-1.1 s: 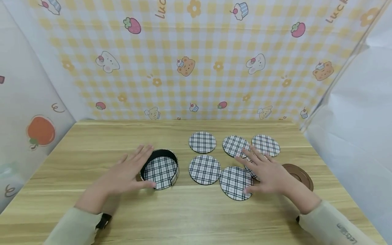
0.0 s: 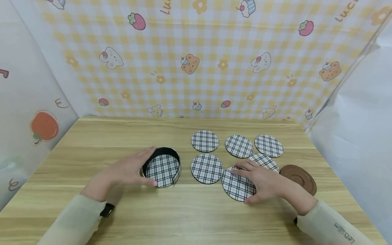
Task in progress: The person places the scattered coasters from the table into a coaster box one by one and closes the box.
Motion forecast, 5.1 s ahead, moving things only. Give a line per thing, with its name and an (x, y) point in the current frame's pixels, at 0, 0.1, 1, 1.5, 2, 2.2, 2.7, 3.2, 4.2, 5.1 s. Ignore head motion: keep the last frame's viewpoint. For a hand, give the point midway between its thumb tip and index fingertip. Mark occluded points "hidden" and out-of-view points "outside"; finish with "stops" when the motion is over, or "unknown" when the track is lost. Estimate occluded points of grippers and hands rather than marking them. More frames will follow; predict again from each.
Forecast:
round black-and-white plaid coaster: (239, 184) (239, 184) (235, 173) (223, 168) (203, 165) (194, 164) (177, 163) (165, 163) (160, 166) (162, 170)
right hand: (235, 187) (236, 187) (232, 178) (219, 171) (200, 168) (191, 167) (174, 166) (162, 167) (156, 171) (179, 164)

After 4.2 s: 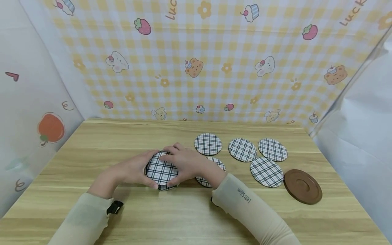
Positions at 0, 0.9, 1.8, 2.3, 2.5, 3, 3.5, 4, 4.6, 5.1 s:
round black-and-white plaid coaster: (211, 171) (211, 171) (211, 171) (209, 172) (210, 172) (211, 172) (209, 170) (204, 166) (192, 164) (177, 165)
right hand: (159, 173) (182, 166) (201, 173) (203, 177) (203, 177) (205, 177) (204, 174) (198, 170) (187, 169) (173, 169)

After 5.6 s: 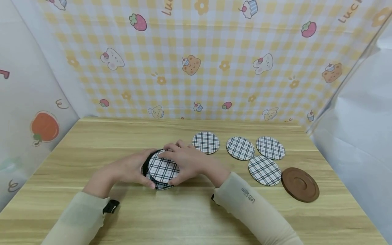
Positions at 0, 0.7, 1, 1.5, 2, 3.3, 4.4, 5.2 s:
right hand: (160, 170) (153, 171) (153, 172) (157, 171) (173, 160) (198, 145) (199, 146) (205, 147)

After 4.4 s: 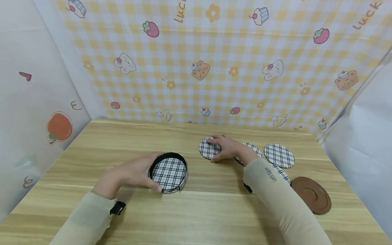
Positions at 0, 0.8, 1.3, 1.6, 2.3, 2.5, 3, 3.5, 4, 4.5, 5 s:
round black-and-white plaid coaster: (212, 148) (217, 148) (217, 150) (215, 153) (205, 158) (199, 160) (182, 165) (173, 167) (168, 169) (166, 169) (165, 170)
right hand: (206, 150) (212, 151) (212, 153) (210, 156) (200, 163) (195, 165) (178, 171) (168, 173) (163, 174) stops

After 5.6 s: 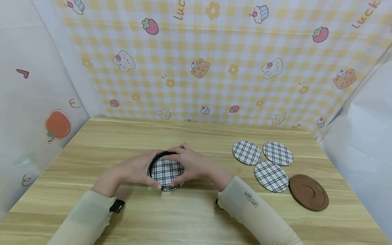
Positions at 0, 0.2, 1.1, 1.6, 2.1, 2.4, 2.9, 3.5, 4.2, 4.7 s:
right hand: (164, 172) (170, 170) (209, 166) (240, 167) (264, 176) (271, 177) (270, 179) (267, 182) (266, 183) (264, 181)

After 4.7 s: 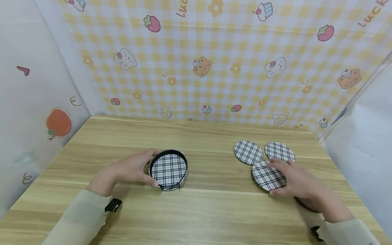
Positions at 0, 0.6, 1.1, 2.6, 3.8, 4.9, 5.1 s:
round black-and-white plaid coaster: (269, 176) (261, 173) (249, 170) (205, 165) (170, 167) (166, 168) (167, 170)
right hand: (266, 181) (258, 178) (246, 175) (202, 170) (169, 172) (163, 174) (165, 172)

